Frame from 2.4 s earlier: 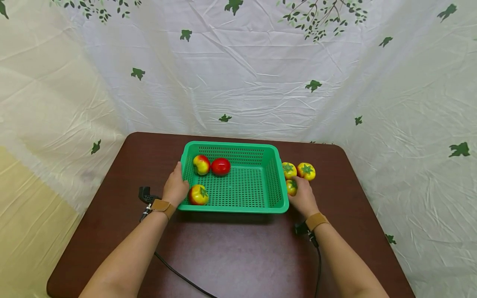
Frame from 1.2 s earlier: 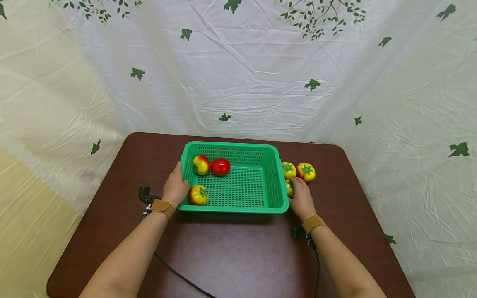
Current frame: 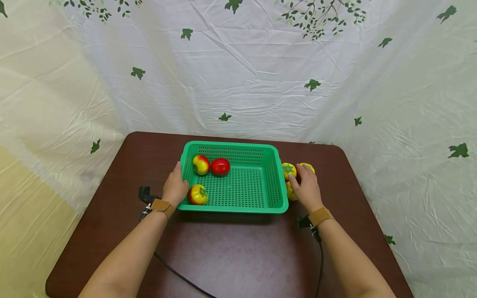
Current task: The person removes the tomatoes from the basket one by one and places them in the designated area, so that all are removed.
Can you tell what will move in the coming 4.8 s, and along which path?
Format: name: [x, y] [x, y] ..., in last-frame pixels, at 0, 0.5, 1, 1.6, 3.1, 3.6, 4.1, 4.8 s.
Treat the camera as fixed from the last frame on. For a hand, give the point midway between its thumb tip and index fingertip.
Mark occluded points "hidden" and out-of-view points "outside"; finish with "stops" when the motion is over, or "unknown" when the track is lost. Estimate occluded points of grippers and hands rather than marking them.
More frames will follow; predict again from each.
right hand: [299, 169] [283, 151] [261, 150] [241, 169] [261, 204] [251, 200] [228, 177] [223, 171]

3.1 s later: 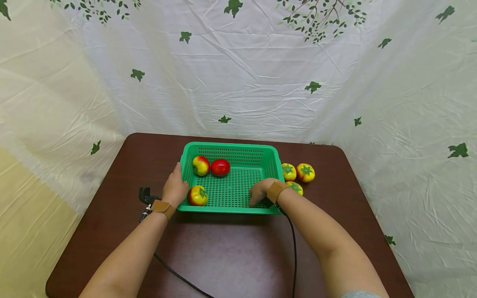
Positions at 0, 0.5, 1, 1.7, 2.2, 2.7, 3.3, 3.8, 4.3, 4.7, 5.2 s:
yellow-red tomato: [220, 168] [220, 168] [220, 168] [219, 169] [226, 171] [231, 175] [235, 177] [237, 173] [245, 159] [264, 152] [288, 152]
right hand: [260, 205] [251, 201] [228, 178] [224, 172] [227, 171] [233, 172] [237, 175] [239, 170] [248, 156] [267, 149] [291, 147]

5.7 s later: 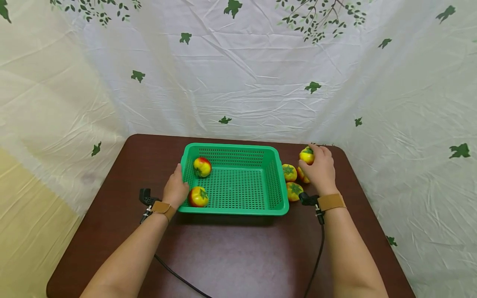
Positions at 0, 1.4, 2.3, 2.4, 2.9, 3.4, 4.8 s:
yellow-red tomato: [308, 156] [319, 180] [314, 186] [314, 186] [313, 187] [313, 186] [317, 188]
right hand: [312, 152] [322, 177] [319, 182] [319, 182] [317, 182] [319, 182] [324, 171]

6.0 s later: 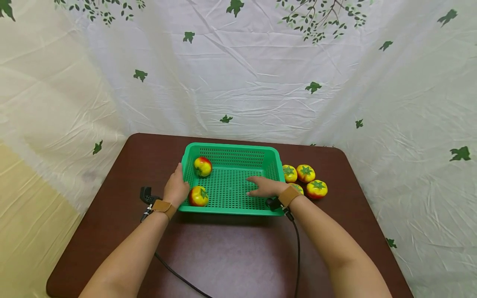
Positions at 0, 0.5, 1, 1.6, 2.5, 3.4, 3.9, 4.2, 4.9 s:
yellow-red tomato: [203, 167] [203, 167] [203, 167] [203, 167] [203, 167] [204, 170] [210, 174] [213, 175] [214, 178]
right hand: [254, 184] [253, 198] [232, 171] [217, 169] [213, 170] [208, 170] [212, 173] [214, 174] [218, 176]

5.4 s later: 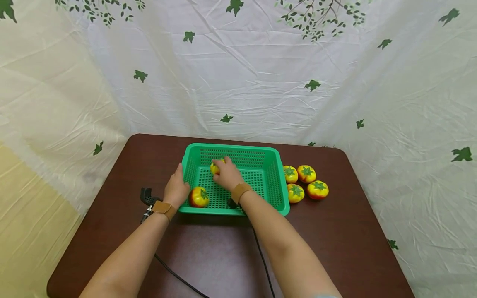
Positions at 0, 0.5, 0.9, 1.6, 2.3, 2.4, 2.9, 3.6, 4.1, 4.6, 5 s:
yellow-red tomato: [219, 168] [230, 158] [264, 161] [305, 179] [318, 203] [318, 205] [313, 222] [306, 225] stops
right hand: [222, 167] [235, 157] [268, 160] [309, 177] [322, 202] [322, 205] [317, 219] [311, 221] stops

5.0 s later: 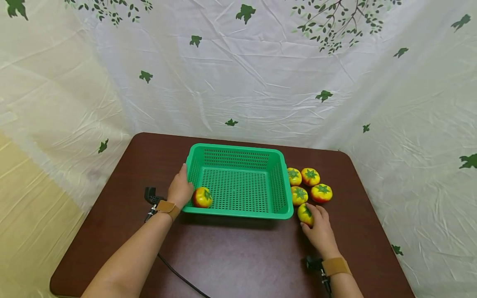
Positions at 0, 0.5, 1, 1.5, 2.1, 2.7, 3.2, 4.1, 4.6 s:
yellow-red tomato: [307, 214] [307, 213] [308, 218] [323, 226] stops
yellow-red tomato: [202, 198] [202, 198] [202, 198] [202, 198] [202, 198] [202, 198] [202, 198] [202, 214] [204, 215]
left hand: [197, 171] [197, 171] [196, 173] [198, 182] [204, 196] stops
right hand: [311, 211] [312, 210] [312, 214] [319, 218] [319, 198] [269, 190] [237, 198] [218, 224] [219, 225]

